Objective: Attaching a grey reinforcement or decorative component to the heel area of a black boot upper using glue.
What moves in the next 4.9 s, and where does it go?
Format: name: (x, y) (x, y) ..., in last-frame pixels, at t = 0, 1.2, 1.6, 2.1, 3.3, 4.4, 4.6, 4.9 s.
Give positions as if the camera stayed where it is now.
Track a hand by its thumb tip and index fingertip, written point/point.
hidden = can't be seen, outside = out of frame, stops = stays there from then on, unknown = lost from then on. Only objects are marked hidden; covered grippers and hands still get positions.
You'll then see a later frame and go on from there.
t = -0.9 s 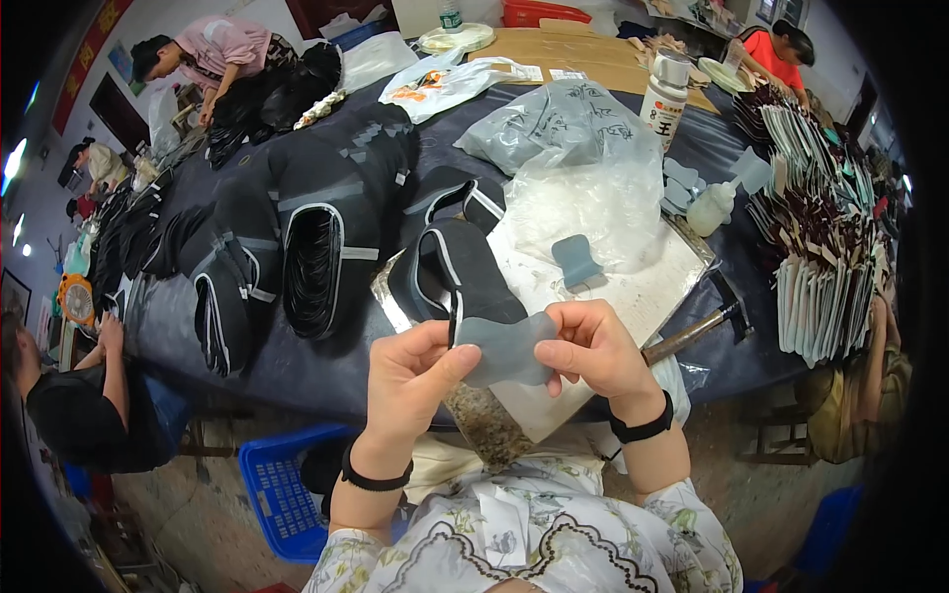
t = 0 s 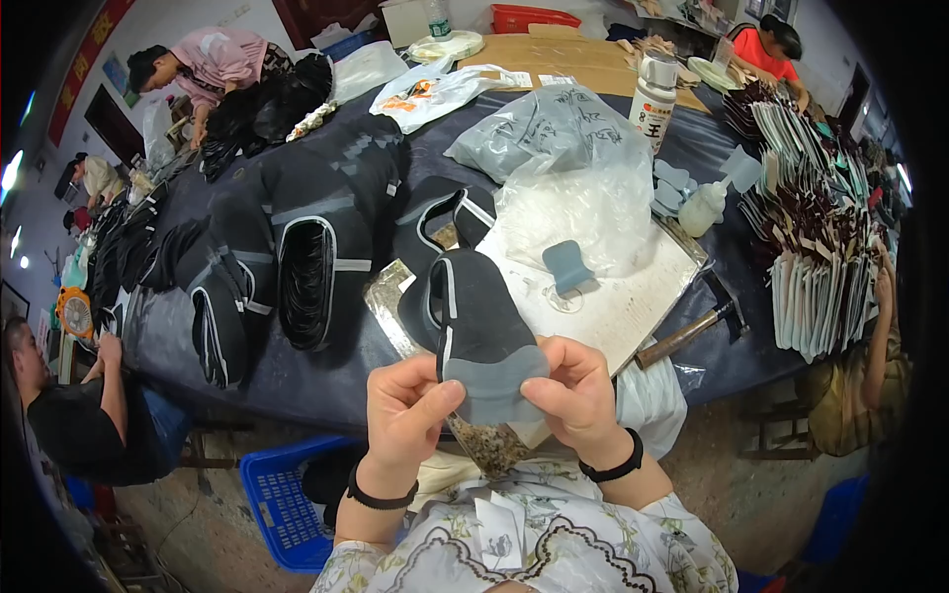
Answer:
black boot upper with grey trim: (474, 323) (478, 333) (477, 336) (481, 338) (455, 314) (450, 332) (448, 355) (414, 354)
grey heel reinforcement patch: (495, 384) (500, 417) (501, 424) (501, 430) (485, 392) (512, 370) (531, 384) (482, 394)
left hand: (456, 387)/(464, 372) (469, 412)/(447, 383) (471, 419)/(440, 379) (474, 415)/(446, 373) (452, 362)/(466, 345) (475, 392)/(459, 392) (487, 411)/(465, 361) (484, 425)/(481, 399)
right hand: (527, 386)/(540, 390) (519, 427)/(516, 381) (527, 414)/(534, 397) (525, 394)/(528, 340) (522, 399)/(543, 402) (557, 362)/(503, 346) (576, 376)/(532, 348) (504, 438)/(504, 396)

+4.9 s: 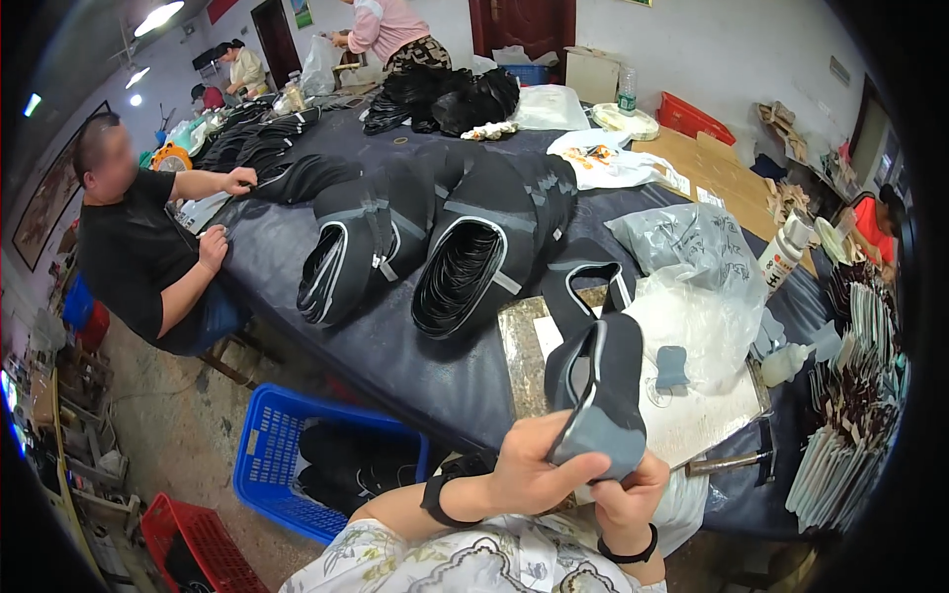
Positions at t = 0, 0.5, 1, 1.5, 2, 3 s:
black boot upper with grey trim: (598, 388) (598, 430) (562, 419) (535, 378) (531, 374) (452, 238)
grey heel reinforcement patch: (602, 442) (587, 469) (535, 475) (492, 400) hidden hidden
left hand: (605, 465)/(602, 445) (585, 460)/(582, 466) (510, 426)/(511, 465) (461, 347)/(502, 373) (475, 492)/(461, 471) (474, 389)/(464, 339)
right hand: (597, 483)/(609, 451) (574, 508)/(583, 479) (523, 509)/(528, 484) (498, 437)/(498, 438) (585, 338)/(520, 327) (597, 333)/(602, 316)

